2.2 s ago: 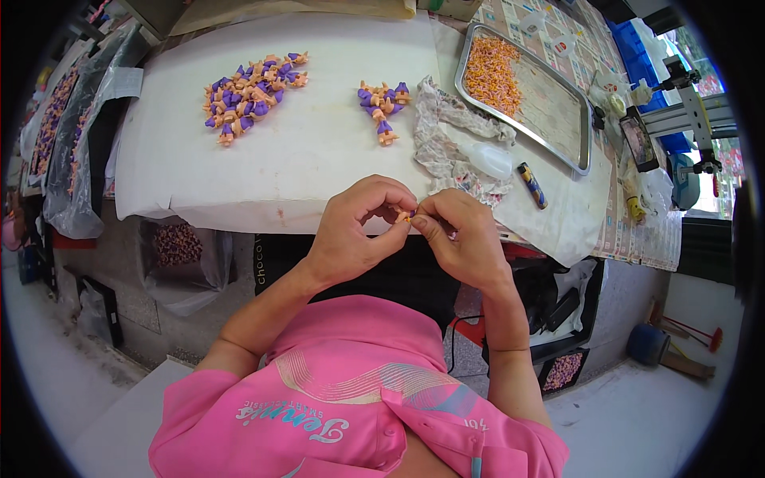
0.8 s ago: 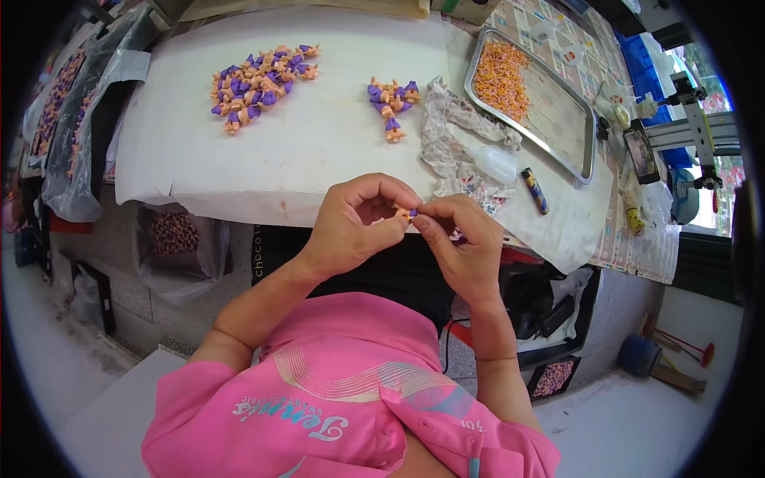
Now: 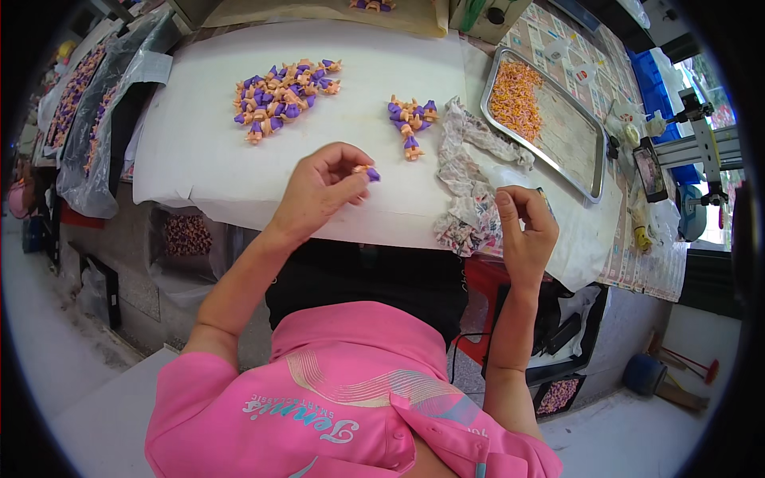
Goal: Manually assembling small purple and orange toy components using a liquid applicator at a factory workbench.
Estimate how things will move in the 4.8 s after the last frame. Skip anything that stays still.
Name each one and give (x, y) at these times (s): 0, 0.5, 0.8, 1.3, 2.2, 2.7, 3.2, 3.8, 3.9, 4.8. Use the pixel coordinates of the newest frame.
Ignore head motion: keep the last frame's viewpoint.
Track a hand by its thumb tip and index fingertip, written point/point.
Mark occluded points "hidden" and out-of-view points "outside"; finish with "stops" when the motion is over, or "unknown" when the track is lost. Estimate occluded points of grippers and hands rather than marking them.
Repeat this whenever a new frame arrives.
purple and orange doll body: (367, 173) (331, 139) (310, 121) stops
purple and orange doll body: (412, 148) (412, 148) (416, 153) (423, 163) (428, 192) (429, 193) (431, 193) stops
white plastic glue bottle: (507, 179) (513, 178) (518, 177) (549, 199) (514, 213) (496, 221) (499, 222) (506, 189) (508, 184) (504, 173)
left hand: (366, 172)/(369, 165) (368, 136)/(380, 122) (423, 143)/(439, 135) (446, 158)/(450, 150) (438, 193)/(436, 180) unknown
right hand: (502, 195)/(503, 195) (526, 179)/(534, 167) (521, 183)/(535, 163) (558, 208)/(576, 191) unknown

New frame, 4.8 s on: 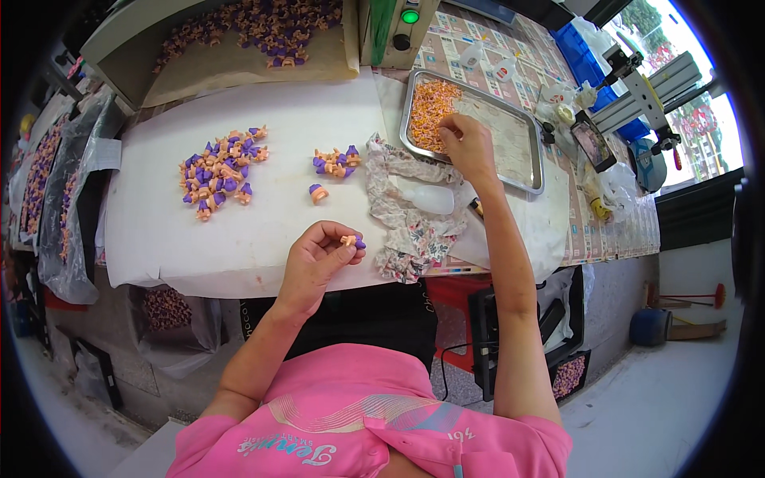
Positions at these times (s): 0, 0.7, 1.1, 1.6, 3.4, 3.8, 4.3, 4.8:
purple and orange doll body: (354, 241) (353, 246) (357, 249) (358, 264) (363, 279) (370, 277) (263, 219) (254, 212)
tiny orange toy part: hidden (456, 130) (379, 231) (358, 272) (357, 288) (367, 286) hidden hidden
left hand: (352, 246)/(351, 235) (351, 253)/(351, 242) (347, 259)/(347, 248) (349, 274)/(351, 260) (354, 293)/(354, 280) (366, 289)/(365, 278) (274, 224)/(274, 216) (260, 216)/(254, 208)
right hand: (443, 132)/(443, 127) (459, 136)/(457, 128) (382, 234)/(381, 224) (366, 276)/(371, 268) (370, 290)/(374, 278) (377, 287)/(383, 275) (468, 204)/(467, 196) (434, 171)/(431, 164)

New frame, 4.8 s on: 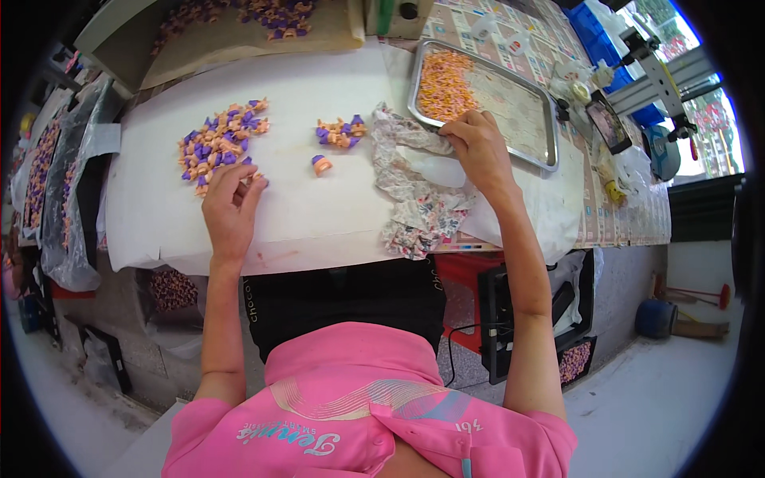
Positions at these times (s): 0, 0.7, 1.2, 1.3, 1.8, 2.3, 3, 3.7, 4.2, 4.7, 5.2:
purple and orange doll body: (320, 164) (316, 168) (343, 204) (345, 204) (360, 213) (361, 212) (362, 214) (355, 211) (335, 210) stops
white plastic glue bottle: (443, 171) (446, 179) (446, 194) (447, 198) (448, 228) (437, 227) (438, 229) (445, 203) (429, 173) stops
left hand: (260, 181)/(254, 172) (303, 182)/(305, 168) (321, 216)/(324, 202) (323, 218)/(325, 204) (337, 227)/(338, 212) (341, 227)/(340, 212) (343, 228)/(342, 213) (344, 224)/(344, 208) (331, 216)/(329, 201) (328, 215)/(326, 200) (321, 230)/(321, 214)
right hand: (452, 137)/(449, 129) (426, 194)/(438, 166) (408, 213)/(428, 184) (404, 218)/(425, 190) (385, 254)/(410, 220) (374, 251)/(400, 222) (376, 255)/(400, 223) (413, 216)/(429, 198) (452, 152)/(448, 141) (443, 138)/(441, 132) (441, 146)/(442, 144)

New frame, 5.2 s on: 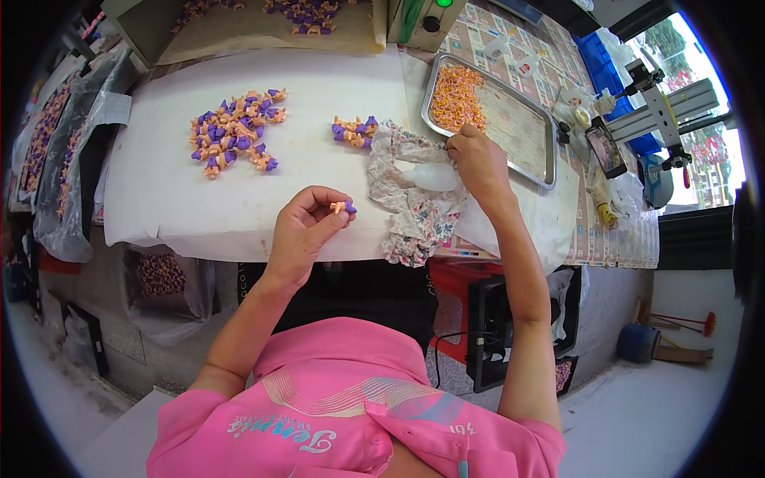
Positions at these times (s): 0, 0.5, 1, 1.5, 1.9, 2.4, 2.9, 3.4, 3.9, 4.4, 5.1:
purple and orange doll body: (343, 208) (351, 212) (365, 223) (371, 229) (372, 236) (373, 235) (370, 234) (299, 178) (285, 170) (272, 163) (272, 163)
purple and orange doll body: hidden hidden hidden hidden hidden hidden hidden hidden hidden (366, 141) (324, 200)
white plastic glue bottle: (434, 177) (434, 177) (434, 177) (434, 177) (434, 177) (434, 177) (434, 177) (428, 177) (435, 181) (453, 189) (441, 219)
tiny orange toy part: hidden (439, 167) (363, 231) (362, 234) (356, 239) (354, 243) (357, 241) hidden hidden hidden hidden
left hand: (345, 214)/(345, 200) (345, 221)/(343, 206) (353, 228)/(355, 214) (353, 236)/(357, 224) (351, 244)/(356, 232) (348, 247)/(353, 235) (350, 244)/(356, 232) (298, 187)/(300, 177) (327, 155)/(333, 138) (357, 148)/(362, 141) (332, 203)/(331, 189)
right hand: (453, 150)/(454, 149) (444, 167)/(444, 162) (368, 230)/(376, 219) (370, 235)/(382, 228) (367, 240)/(384, 234) (366, 242)/(373, 224) (367, 239)/(372, 217) (433, 184)/(438, 167) (433, 193)/(439, 164) (444, 196)/(460, 174) (406, 235)/(425, 209)

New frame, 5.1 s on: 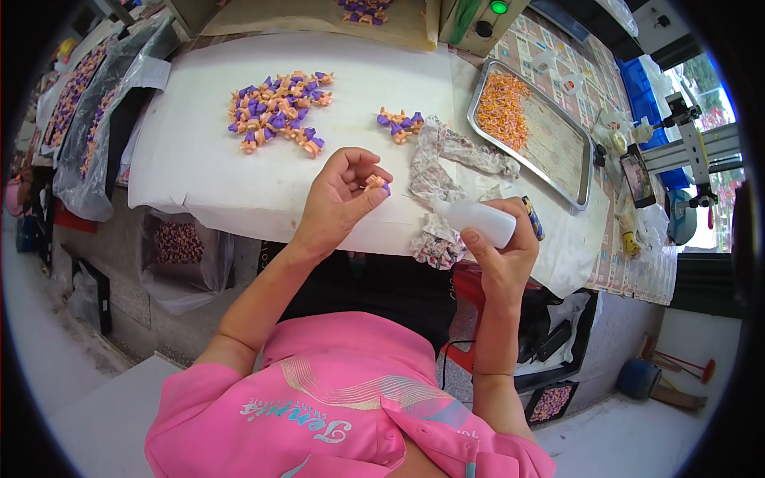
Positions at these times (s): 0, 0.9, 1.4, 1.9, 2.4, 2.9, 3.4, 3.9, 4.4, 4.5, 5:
purple and orange doll body: (378, 184) (383, 197) (385, 204) (388, 204) (413, 194) (480, 195) (492, 197) (492, 199) (494, 199) (496, 203) (449, 212)
white plastic glue bottle: (480, 221) (457, 230) (455, 230) (458, 231) (479, 188) (476, 177) stops
tiny orange toy part: hidden hidden hidden hidden hidden hidden hidden hidden (567, 155) (552, 180) (472, 219)
right hand: (461, 231)/(480, 207) (433, 238)/(457, 214) (433, 238)/(455, 215) (437, 236)/(459, 215) (502, 187)/(508, 177) (566, 137)/(570, 127) (572, 123)/(571, 119) (583, 128)/(579, 118) (571, 167)/(570, 155) (558, 189)/(554, 176) (476, 224)/(479, 216)

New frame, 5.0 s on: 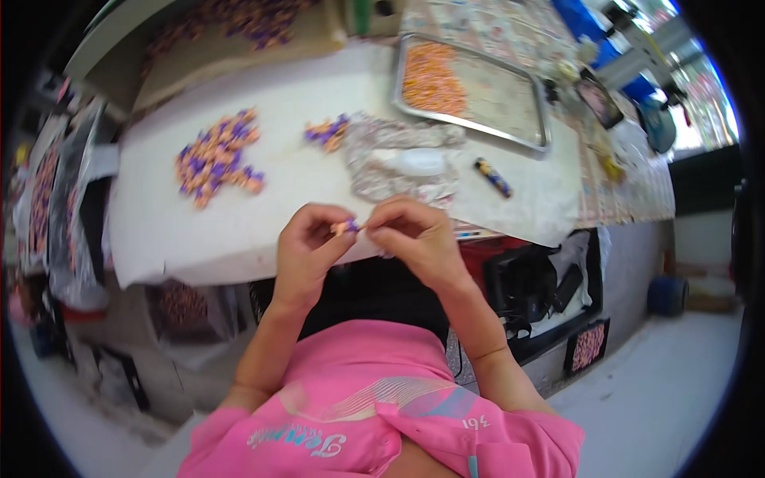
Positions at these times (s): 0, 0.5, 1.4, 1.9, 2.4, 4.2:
purple and orange doll body: (345, 227) (312, 251) (331, 256) (330, 252) (328, 254) (329, 263)
tiny orange toy part: (365, 228) (321, 253) (334, 260) (331, 259) stops
left hand: (352, 235)/(342, 218) (319, 255)/(313, 241) (329, 266)/(326, 253) (326, 267)/(329, 254) (324, 267)/(323, 253) (329, 271)/(331, 257)
right hand: (373, 231)/(372, 223) (329, 258)/(337, 246) (340, 259)/(346, 250) (340, 260)/(348, 252) (336, 263)/(341, 255) (340, 266)/(344, 254)

